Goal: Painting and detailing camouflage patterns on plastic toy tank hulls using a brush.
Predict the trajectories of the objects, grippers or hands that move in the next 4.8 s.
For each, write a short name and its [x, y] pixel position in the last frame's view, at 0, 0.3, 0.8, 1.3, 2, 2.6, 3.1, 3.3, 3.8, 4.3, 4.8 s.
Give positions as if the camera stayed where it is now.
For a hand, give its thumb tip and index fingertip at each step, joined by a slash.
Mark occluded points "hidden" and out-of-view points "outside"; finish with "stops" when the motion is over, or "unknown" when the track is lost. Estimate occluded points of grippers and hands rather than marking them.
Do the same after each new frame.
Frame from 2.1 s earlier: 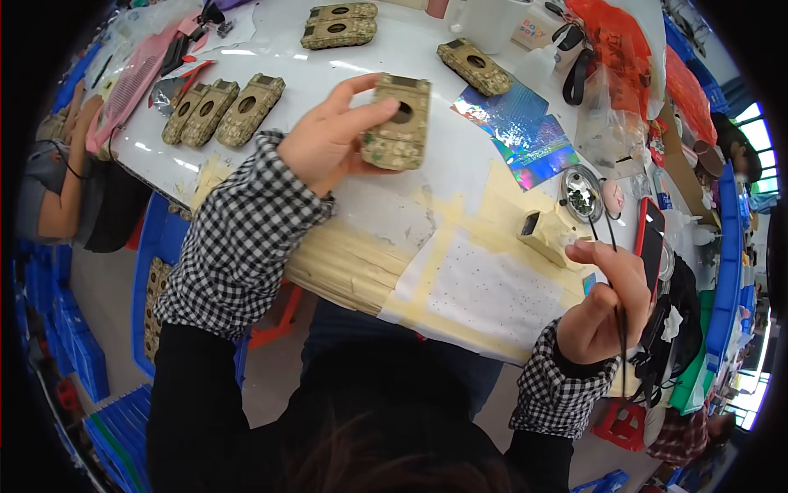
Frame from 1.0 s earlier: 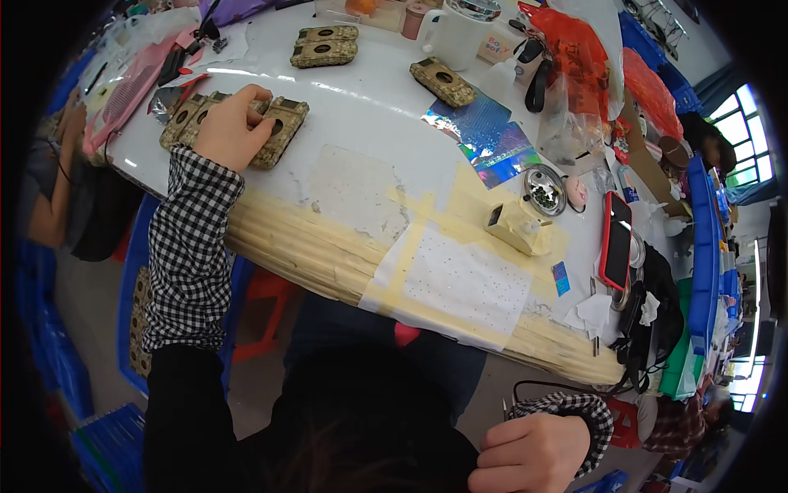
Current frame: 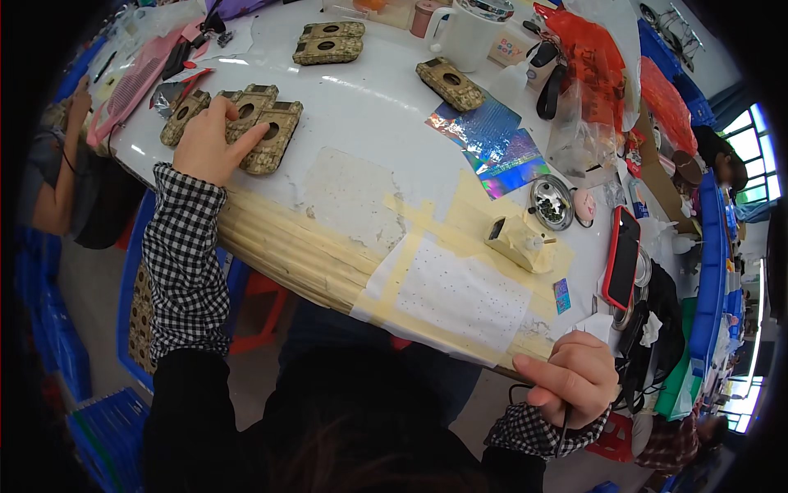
camouflage toy tank hull: [271, 137] [267, 125] stops
camouflage toy tank hull: [327, 51] [327, 51] [327, 51] [335, 50] [351, 115] [385, 151] [487, 154] [473, 174] [471, 198] [479, 219] [481, 225]
black tweezers: [566, 419] [570, 376] [571, 364] [576, 357] [574, 362] [594, 360] [612, 301] [588, 284] [572, 283] [581, 294] [569, 288]
thin wooden toothpick: hidden hidden hidden hidden hidden hidden hidden hidden [542, 238] [537, 253] [515, 243]
left hand: [258, 125]/[230, 115] [258, 114]/[230, 108] [260, 52]/[247, 43] [317, 60]/[318, 45] [328, 139]/[361, 87] [333, 124]/[376, 123] [462, 106]/[492, 131] [457, 130]/[486, 144] [459, 159]/[485, 168] [476, 180]/[497, 184] [481, 187]/[500, 189]
right hand: [515, 406]/[523, 362] [537, 342]/[549, 309] [557, 331]/[558, 309] [576, 316]/[567, 304] [579, 317]/[567, 305] [616, 426]/[597, 313] [595, 257]/[601, 257] [576, 246]/[580, 238] [555, 250]/[566, 244] [546, 258]/[561, 244] [538, 252]/[547, 247]

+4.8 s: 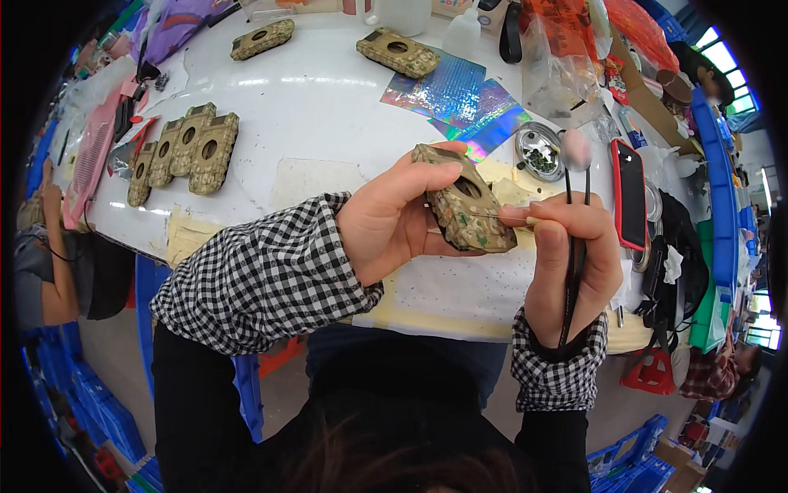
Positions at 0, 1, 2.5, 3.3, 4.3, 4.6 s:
camouflage toy tank hull: [464, 198] [456, 194] hidden [460, 177] [460, 176] [452, 188]
black tweezers: [575, 256] [592, 251] [490, 318] [488, 317] [502, 316] [583, 299]
thin wooden toothpick: [502, 217] [554, 202] hidden hidden hidden hidden
left hand: [450, 160]/[475, 154] [435, 154]/[468, 150] unknown
right hand: [532, 221]/[540, 213] [571, 204]/[581, 201] [450, 315]/[450, 299] [448, 315]/[448, 299] [471, 314]/[466, 297] [597, 301]/[548, 276]

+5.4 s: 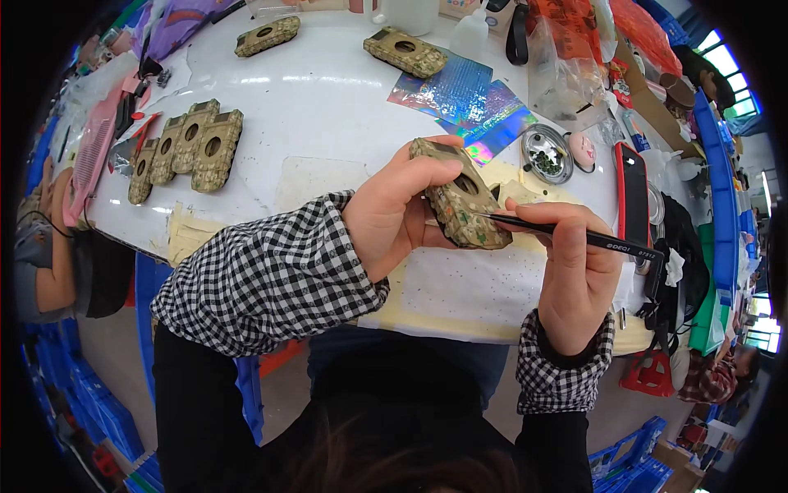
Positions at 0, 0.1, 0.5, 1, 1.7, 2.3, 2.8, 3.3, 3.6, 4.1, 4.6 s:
black tweezers: [571, 234] [570, 234] [569, 234] [570, 235] [569, 239] [568, 241] [568, 244] [581, 245] [589, 245] [586, 262] [581, 264]
left hand: [449, 156]/[468, 147] [448, 157]/[467, 148] [449, 157]/[468, 148] [454, 160]/[463, 148] [455, 161]/[464, 148] [455, 160]/[463, 148] [455, 160]/[463, 148] [454, 161]/[463, 148] [449, 148]/[460, 135] [450, 179]/[469, 136] [457, 195]/[468, 137]
right hand: [568, 218]/[524, 211] [567, 219]/[523, 212] [562, 218]/[523, 211] [558, 221]/[521, 210] [559, 222]/[523, 211] [553, 228]/[522, 212] [549, 230]/[521, 213] unknown

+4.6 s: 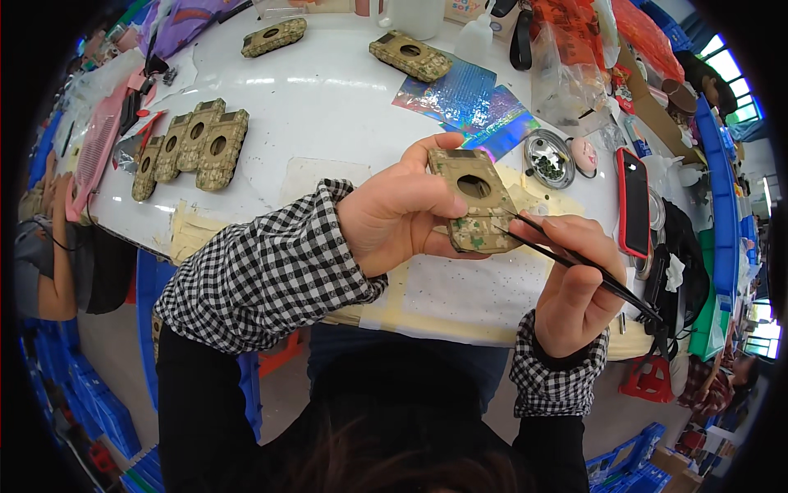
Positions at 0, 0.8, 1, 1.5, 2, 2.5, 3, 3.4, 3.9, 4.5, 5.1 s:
camouflage toy tank hull: [475, 200] [473, 203] [475, 202] [472, 200] [472, 200] [472, 201] [472, 202] [474, 203] [475, 200] [479, 201] [487, 212]
black tweezers: [581, 266] [581, 270] [581, 271] [563, 278] [563, 276] [563, 275] [563, 273] [573, 275] [610, 280] [613, 276] [581, 256]
thin wooden toothpick: hidden hidden hidden hidden hidden hidden hidden hidden hidden [571, 212] [517, 225]
left hand: [459, 197]/[471, 141] [457, 205]/[470, 144] [459, 203]/[472, 145] [459, 199]/[466, 141] [457, 202]/[463, 141] [456, 203]/[462, 142] [457, 203]/[464, 141] [458, 210]/[465, 141] [444, 145]/[474, 138] [448, 147]/[477, 147] [462, 154]/[488, 160]

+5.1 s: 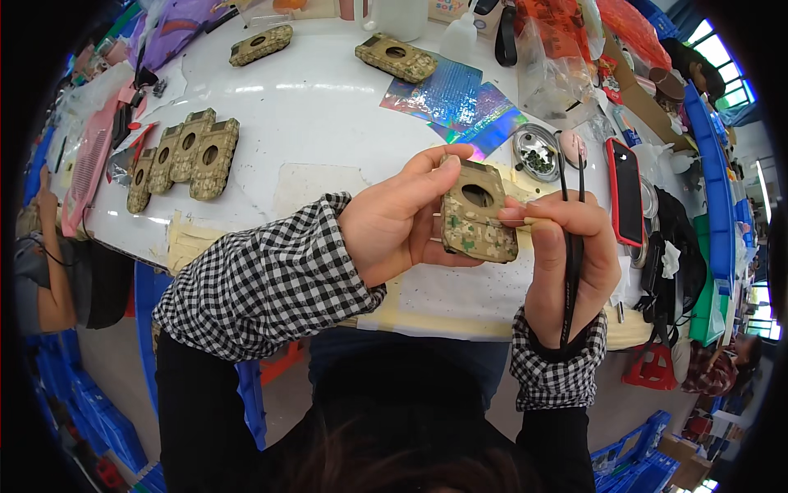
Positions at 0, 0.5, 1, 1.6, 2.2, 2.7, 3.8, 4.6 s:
camouflage toy tank hull: [478, 208] [478, 209] [477, 210] [470, 202] [460, 191] [457, 187] [458, 186] hidden
black tweezers: [573, 246] [570, 246] [576, 245] [591, 248] [578, 306] [558, 316] stops
thin wooden toothpick: [507, 219] [506, 218] [516, 213] [555, 204] [561, 254] hidden hidden hidden
left hand: [450, 152]/[476, 157] [450, 155]/[476, 157] [448, 153]/[478, 156] [436, 149]/[467, 147] [421, 141]/[461, 141] stops
right hand: [530, 222]/[534, 207] [525, 221]/[532, 206] [542, 211]/[535, 199] [574, 206]/[582, 205] [557, 302]/[584, 259] [533, 295]/[532, 288] stops

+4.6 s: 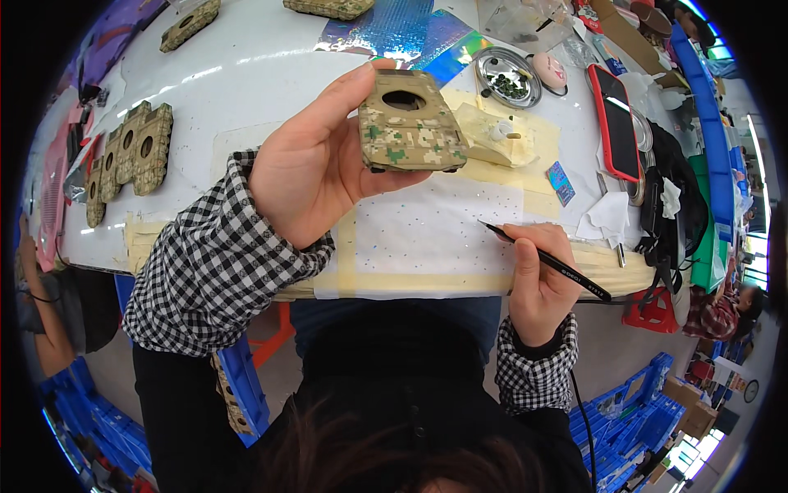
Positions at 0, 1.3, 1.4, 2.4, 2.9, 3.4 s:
camouflage toy tank hull: hidden [410, 119] [412, 121] [421, 132] [426, 134] [428, 134]
black tweezers: [547, 259] [547, 259] [547, 259] [593, 181] [568, 171] [563, 170]
right hand: [512, 238]/[511, 231] [513, 238]/[512, 231] [512, 238]/[512, 231] [499, 176]/[494, 144] [476, 164]/[474, 135] [471, 167]/[474, 133]

